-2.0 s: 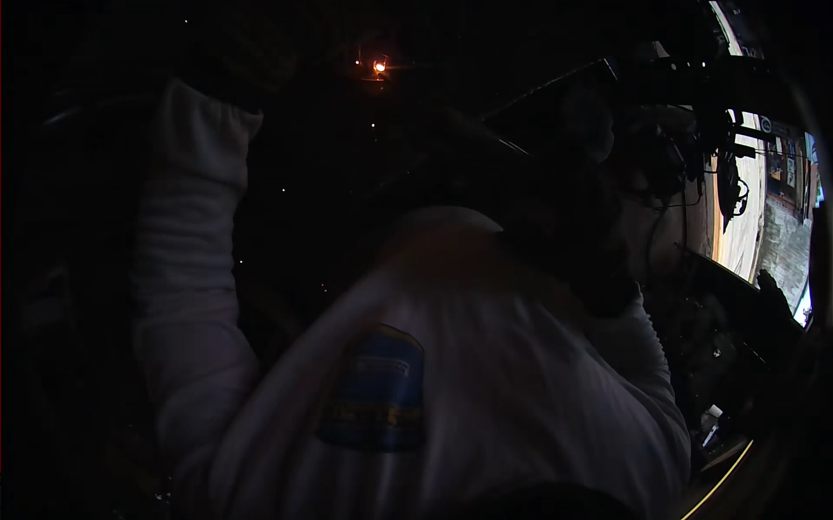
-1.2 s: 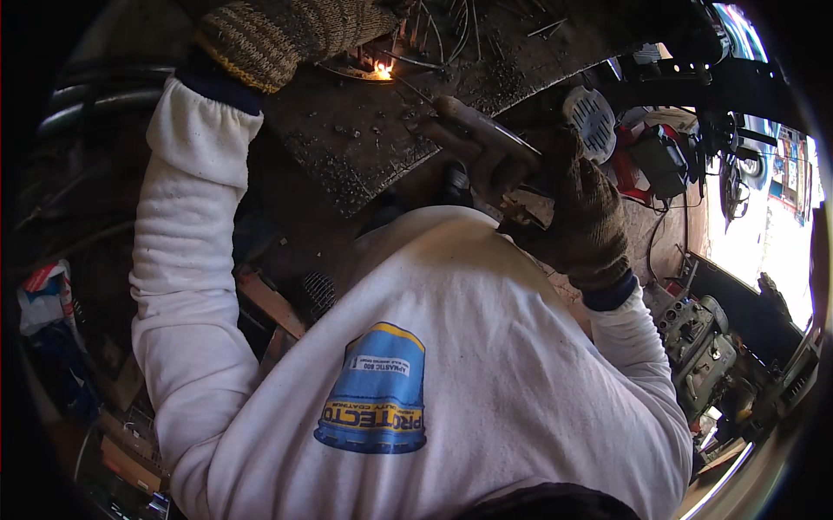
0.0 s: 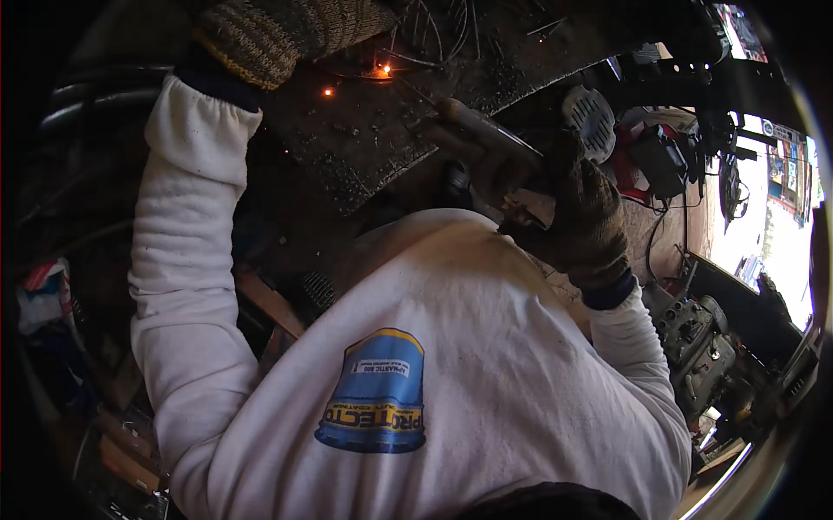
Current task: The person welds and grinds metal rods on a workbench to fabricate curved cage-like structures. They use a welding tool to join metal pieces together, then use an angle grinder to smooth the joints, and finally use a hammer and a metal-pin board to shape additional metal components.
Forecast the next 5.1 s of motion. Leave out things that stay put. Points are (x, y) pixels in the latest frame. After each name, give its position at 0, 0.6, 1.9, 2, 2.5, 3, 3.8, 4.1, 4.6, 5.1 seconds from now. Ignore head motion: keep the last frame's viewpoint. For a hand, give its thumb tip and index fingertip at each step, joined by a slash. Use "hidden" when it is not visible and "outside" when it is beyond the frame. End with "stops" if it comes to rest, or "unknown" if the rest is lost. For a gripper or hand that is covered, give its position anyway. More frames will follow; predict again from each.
left hand: (370, 11)/(379, 5) outside (366, 12)/outside (367, 15)/outside (369, 6)/outside (365, 12)/outside (355, 3)/outside outside (362, 0)/outside (357, 6)/outside
right hand: (516, 221)/(541, 139) (519, 210)/(549, 128) (506, 220)/(533, 137) (506, 220)/(530, 137) (503, 212)/(508, 143) (507, 221)/(555, 128) (504, 221)/(529, 136) (508, 216)/(545, 127) (513, 225)/(549, 134) (498, 218)/(509, 158)

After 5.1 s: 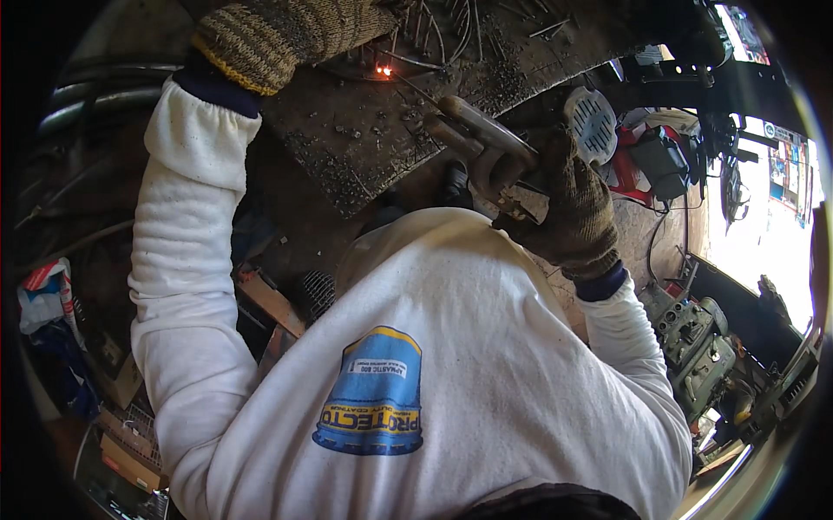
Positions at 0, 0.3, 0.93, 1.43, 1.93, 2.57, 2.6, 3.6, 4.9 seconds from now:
welding electrode holder: (487, 144) (487, 142) (495, 153) (521, 149) (525, 164) (606, 157) (611, 157) (653, 102) (608, 14)
left hand: (369, 5)/outside (375, 12)/outside (379, 13)/outside (387, 13)/outside (379, 16)/outside (373, 16)/(391, 1) (372, 15)/(390, 0) (397, 170)/(401, 149) (377, 135)/(365, 130)
right hand: (503, 217)/(515, 158) (511, 212)/(532, 140) (512, 220)/(556, 133) (505, 237)/(569, 143) (516, 245)/(571, 152) (569, 226)/(620, 161) (575, 225)/(620, 160) (640, 137)/(630, 102) (614, 47)/(596, 41)

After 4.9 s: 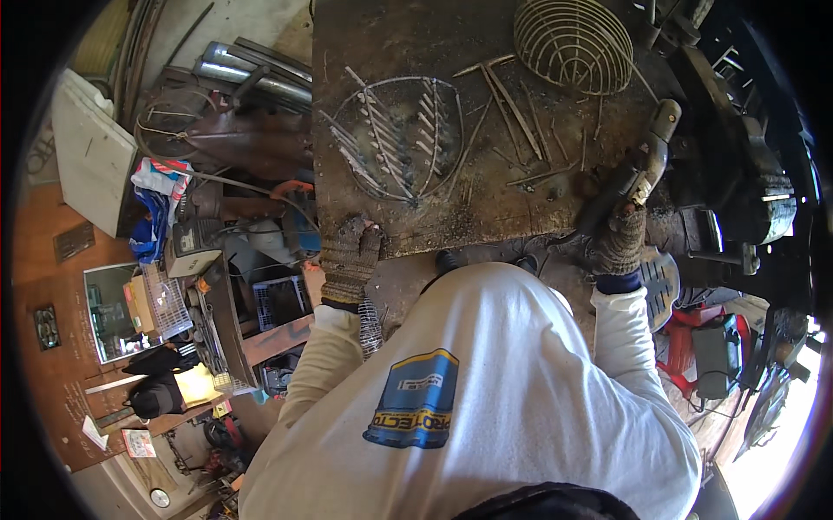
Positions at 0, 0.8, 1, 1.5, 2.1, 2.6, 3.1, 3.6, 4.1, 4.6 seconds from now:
welding electrode holder: (640, 162) (640, 163) (641, 163) (642, 213) (645, 327) (652, 405) (685, 453) (679, 460) (656, 470) (648, 467)
left hand: (373, 230)/(368, 223) (375, 227)/(370, 221) (376, 227)/(371, 221) (389, 228)/(377, 216) (409, 249)/(380, 211) (412, 249)/(396, 216) (414, 251)/(399, 219) (401, 255)/(392, 220) (409, 288)/(413, 283) (492, 320)/(493, 310)
right hand: (630, 206)/(619, 196) (630, 200)/(623, 200) (632, 199)/(625, 202) (620, 253)/(624, 205) (586, 370)/(625, 315) (593, 425)/(660, 382) (672, 426)/(681, 420) (669, 448)/(677, 434) (646, 470)/(645, 456) (644, 466)/(644, 449)

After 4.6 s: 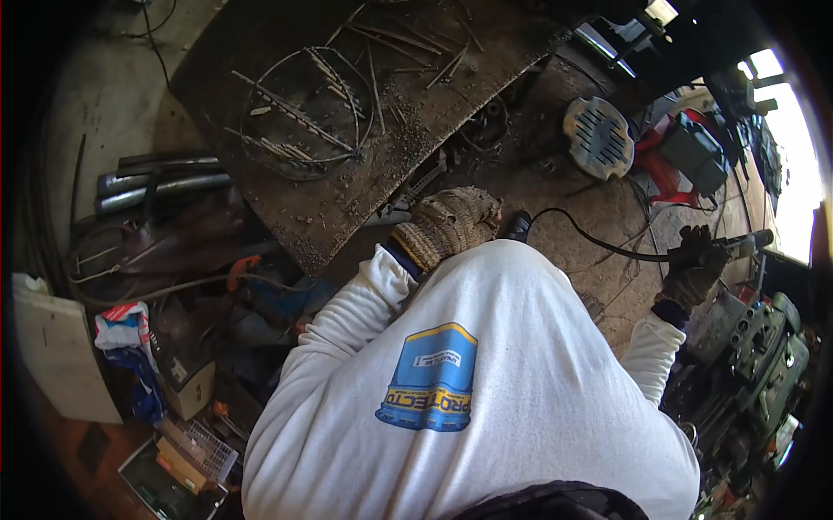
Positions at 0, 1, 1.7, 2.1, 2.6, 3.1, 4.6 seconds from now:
welding electrode holder: (722, 250) (739, 176) (785, 214) hidden hidden hidden hidden
left hand: (498, 220)/(492, 215) (487, 206)/(490, 193) (487, 202)/(484, 198) (490, 196)/(487, 196) (507, 197)/(504, 199) (519, 230)/(515, 234) (551, 263)/(538, 264)
right hand: (719, 251)/(707, 241) (717, 183)/(710, 173) (755, 205)/(761, 206) unknown

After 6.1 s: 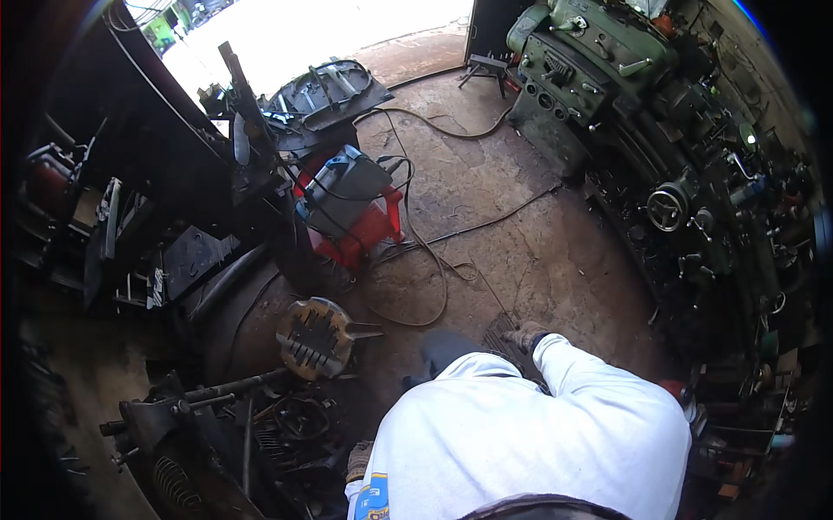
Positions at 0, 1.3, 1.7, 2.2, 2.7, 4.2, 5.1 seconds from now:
orange angle grinder: hidden (357, 115) (357, 115) (369, 116) (382, 118) (401, 464) (233, 517)
left hand: (376, 441)/(372, 442) (417, 264)/(409, 272) (417, 234)/(417, 243) (513, 230)/(514, 242) (540, 208)/(537, 217) (394, 416)/(383, 427) outside
right hand: (506, 335)/(518, 326) (495, 180)/(501, 183) (392, 118)/(396, 115) (359, 142)/(363, 144) (404, 128)/(411, 130) (414, 365)/(366, 374) (312, 504)/(285, 481)

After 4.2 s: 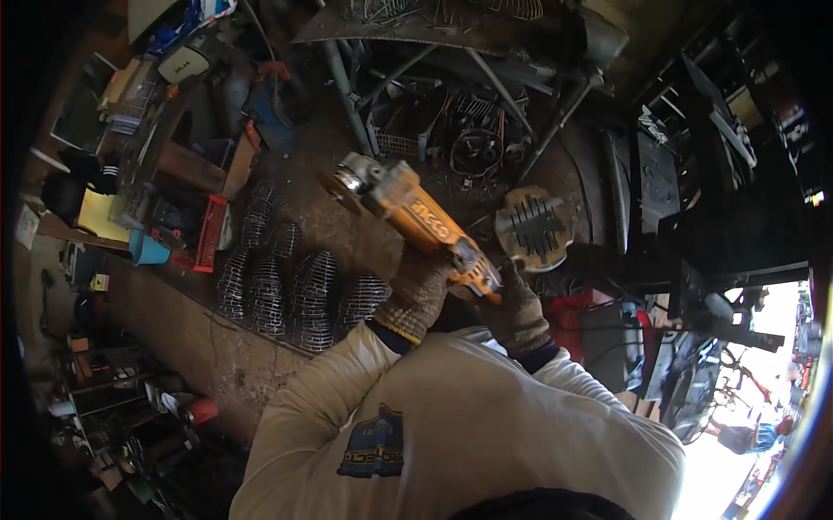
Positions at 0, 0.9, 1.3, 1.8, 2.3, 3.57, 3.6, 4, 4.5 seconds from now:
orange angle grinder: (416, 217) (491, 29) (501, 25) (507, 39) (531, 57) (418, 19) (417, 19) (404, 39) (385, 40)
left hand: (465, 259)/(457, 235) (435, 57)/(442, 44) (412, 55)/(408, 44) (436, 44)/(430, 31) (472, 50)/(471, 35) (430, 47)/(446, 42) (428, 47)/(445, 42) (413, 63)/(436, 67) (395, 59)/(398, 58)
right hand: (474, 308)/(503, 263) (455, 107)/(481, 106) (453, 85)/(477, 103) (473, 93)/(490, 113) (502, 112)/(510, 130) (416, 82)/(438, 70) (414, 82)/(436, 72) (385, 86)/(419, 79) (371, 75)/(406, 68)

